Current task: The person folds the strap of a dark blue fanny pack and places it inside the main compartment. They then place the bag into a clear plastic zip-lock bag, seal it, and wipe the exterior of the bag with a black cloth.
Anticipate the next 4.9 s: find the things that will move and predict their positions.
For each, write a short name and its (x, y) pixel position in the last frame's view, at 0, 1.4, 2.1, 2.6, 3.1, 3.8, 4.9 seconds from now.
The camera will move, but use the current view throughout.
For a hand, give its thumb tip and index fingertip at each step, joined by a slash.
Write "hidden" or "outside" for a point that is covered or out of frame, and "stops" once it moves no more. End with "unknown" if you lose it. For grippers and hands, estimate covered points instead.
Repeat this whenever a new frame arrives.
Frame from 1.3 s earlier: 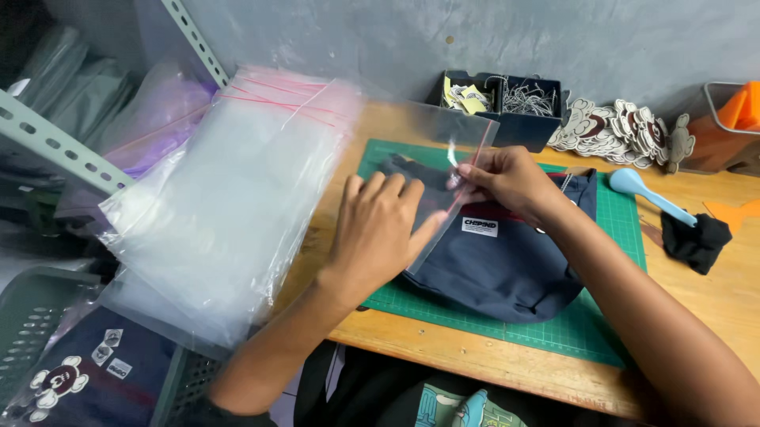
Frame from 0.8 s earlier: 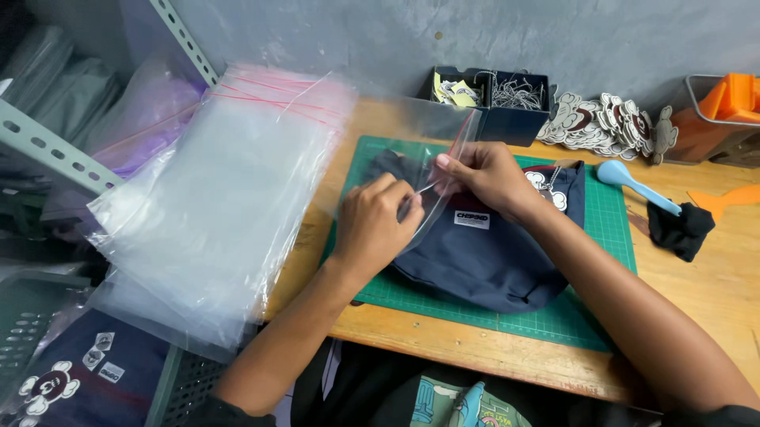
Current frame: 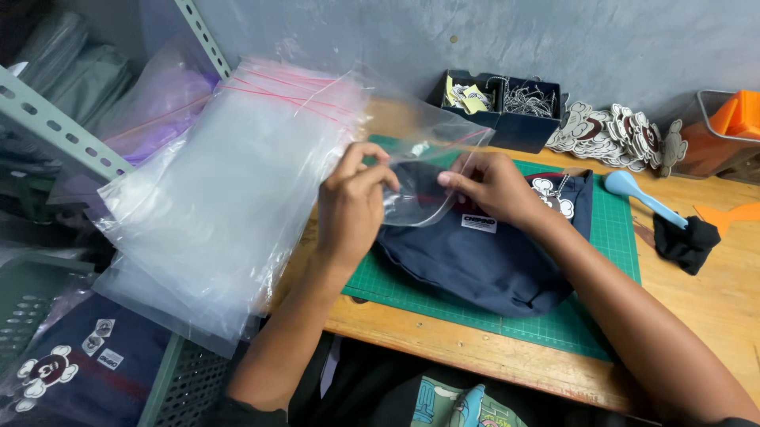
dark blue fanny pack with bear tag: (490, 241) (506, 240) (465, 232) (458, 233) (460, 230) (454, 226) (454, 226)
clear plastic zip-lock bag: (392, 142) (389, 138) (377, 150) (374, 157) (380, 157) (385, 167) (395, 183)
left hand: (374, 175)/(389, 191) (398, 216)/(439, 177) (375, 257)/(396, 234) (401, 269)/(407, 264) (425, 289)/(378, 218) (413, 270)/(408, 250) (445, 291)/(450, 288)
right hand: (435, 181)/(452, 190) (487, 174)/(490, 157) (452, 164)/(459, 159) (466, 182)/(467, 169) (493, 222)/(475, 164) (481, 185)/(480, 185) (493, 194)/(509, 191)

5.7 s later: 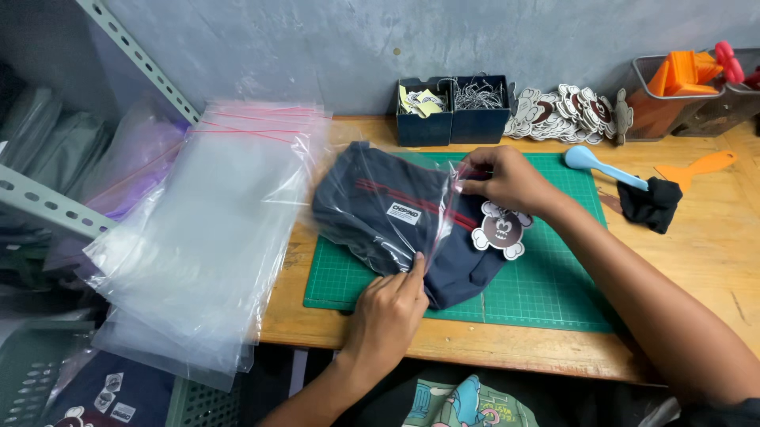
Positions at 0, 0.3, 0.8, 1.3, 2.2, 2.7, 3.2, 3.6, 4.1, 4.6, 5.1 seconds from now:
dark blue fanny pack with bear tag: (408, 223) (404, 223) (391, 220) (390, 218) (396, 205) (392, 203) (389, 200) (387, 197) (378, 195) (380, 203) (377, 215)
clear plastic zip-lock bag: (362, 198) (362, 199) (358, 191) (361, 194) (377, 189) (374, 188) (373, 188) (372, 186) (367, 186) (373, 196) (373, 212)
left hand: (420, 288)/(424, 256) (432, 284)/(417, 260) (384, 284)/(386, 280) (426, 303)/(399, 270) (413, 275)/(434, 257) (409, 275)/(430, 260) (408, 270)/(433, 256) (407, 265)/(432, 251) (411, 268)/(434, 250) (454, 281)/(470, 274) (484, 212)/(456, 200)
right hand: (454, 187)/(459, 182) (447, 186)/(445, 165) (441, 183)/(450, 182) (439, 186)/(445, 182) (475, 185)/(475, 185) (464, 198)/(455, 209) (457, 197)/(445, 167) (466, 204)/(454, 162) (456, 207)/(458, 157) (466, 187)/(461, 195) (463, 190)/(459, 199)

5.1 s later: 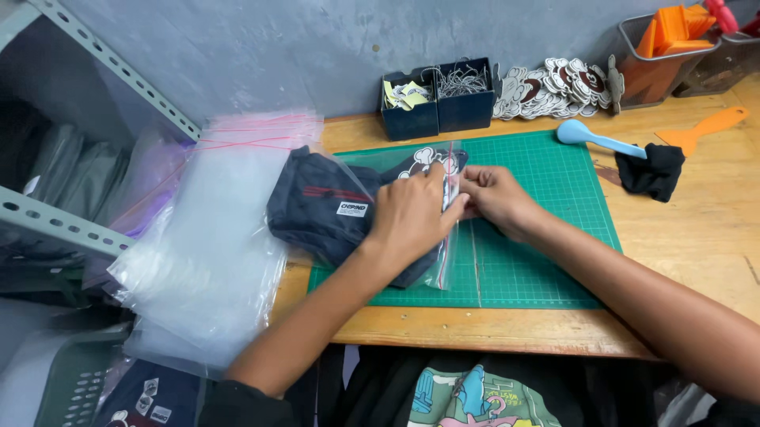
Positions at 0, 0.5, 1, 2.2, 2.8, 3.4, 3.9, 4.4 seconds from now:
dark blue fanny pack with bear tag: (360, 213) (381, 208) (375, 211) (385, 220) (382, 217) (386, 217) stops
clear plastic zip-lock bag: (360, 211) (384, 204) (379, 208) (388, 215) (385, 213) (389, 213) stops
left hand: (463, 200)/(435, 191) (496, 161)/(488, 163) (483, 237)/(470, 161) (464, 138)/(458, 152) (465, 131)/(468, 134) (474, 135)/(478, 135) (476, 135)/(480, 143) (479, 134)/(475, 142)
right hand: (450, 179)/(447, 190) (473, 162)/(472, 174) (465, 170)/(467, 180) (473, 180)/(486, 122) (471, 174)/(481, 140) (479, 159)/(480, 154) (482, 160)/(481, 161) (480, 157)/(481, 161)

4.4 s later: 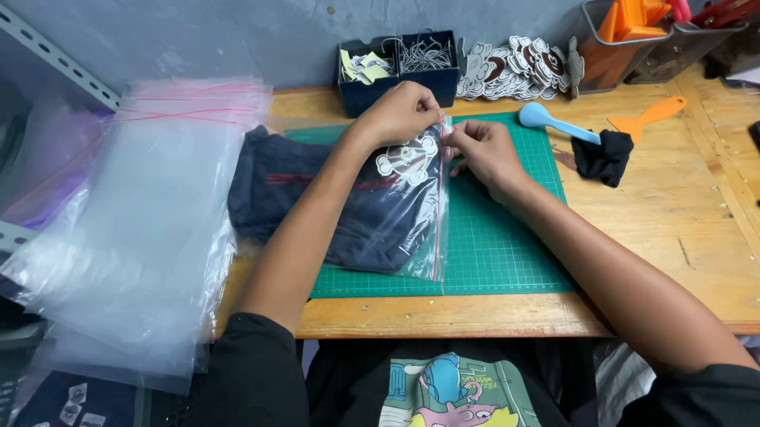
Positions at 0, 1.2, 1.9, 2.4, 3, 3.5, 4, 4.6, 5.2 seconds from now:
dark blue fanny pack with bear tag: (348, 203) (342, 205) (348, 196) (352, 194) (356, 193) (351, 188) (360, 189) (362, 190) (367, 191)
clear plastic zip-lock bag: (349, 199) (344, 201) (350, 193) (353, 190) (356, 188) (352, 184) (360, 186) (363, 187) (367, 188)
left hand: (442, 115)/(437, 123) (442, 118)/(442, 125) (440, 104)/(440, 111) (438, 100)/(440, 111) (452, 91)/(447, 100) (452, 77)/(446, 90) (459, 78)/(453, 95) (468, 93)/(472, 90) (472, 103)/(477, 102)
right hand: (442, 138)/(443, 143) (443, 130)/(445, 137) (441, 131)/(440, 136) (447, 116)/(450, 134) (444, 159)/(452, 178) (460, 213)/(465, 221) (462, 177)/(464, 187) (465, 141)/(466, 147) (475, 125)/(472, 133)

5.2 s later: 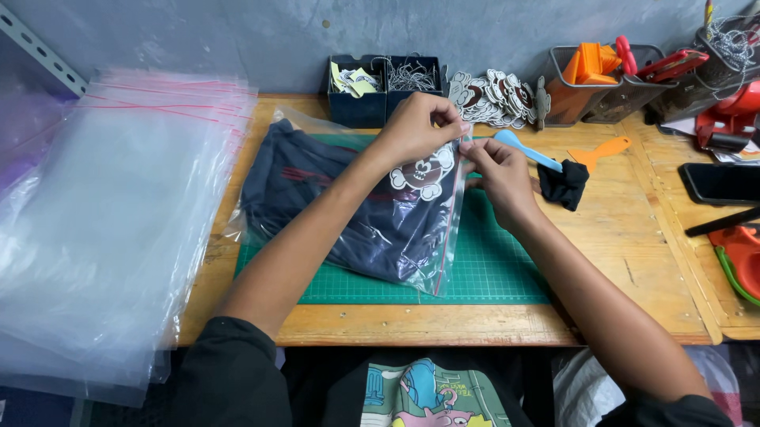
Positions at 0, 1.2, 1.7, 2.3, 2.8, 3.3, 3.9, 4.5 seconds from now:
dark blue fanny pack with bear tag: (354, 202) (339, 191) (337, 190) (334, 187) (341, 190) (342, 190) (344, 190) (339, 182)
clear plastic zip-lock bag: (355, 198) (341, 186) (340, 185) (336, 183) (343, 185) (344, 184) (344, 185) (340, 177)
left hand: (460, 127)/(465, 126) (445, 93)/(437, 104) (444, 91)/(437, 102) (441, 87)/(433, 98) (436, 163)/(438, 112) (444, 161)/(443, 113) (446, 127)/(450, 117) (441, 118)/(435, 101)
right hand: (462, 147)/(458, 155) (440, 176)/(441, 186) (435, 182)/(439, 196) (434, 186)/(442, 202) (441, 184)/(437, 199) (441, 185)/(442, 195) (442, 188)/(443, 200) (430, 211)/(439, 225)

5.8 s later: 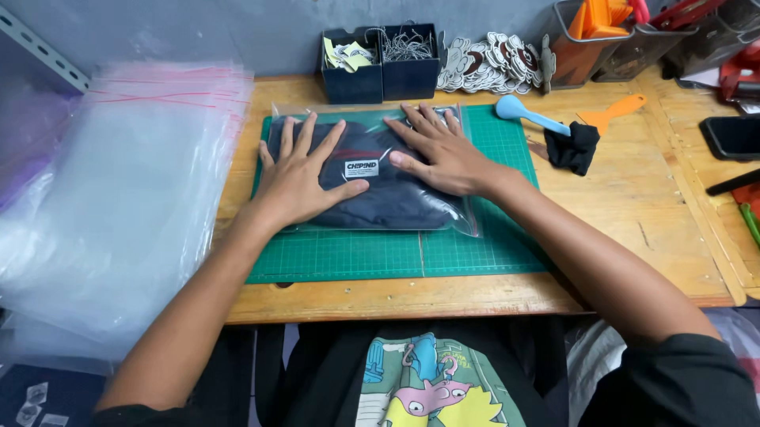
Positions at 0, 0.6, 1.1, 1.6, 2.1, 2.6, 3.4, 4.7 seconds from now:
left hand: (367, 185)/(344, 124) (366, 191)/(344, 132) (367, 191)/(344, 136) (367, 181)/(350, 127) (373, 211)/(361, 140) (377, 197)/(321, 106) (376, 214)/(360, 135) (457, 269)/(461, 246)
right hand: (386, 159)/(388, 124) (380, 174)/(385, 129) (381, 179)/(384, 131) (386, 165)/(389, 115) (372, 184)/(370, 130) (371, 190)/(374, 137) (372, 188)/(374, 134) (467, 236)/(470, 201)

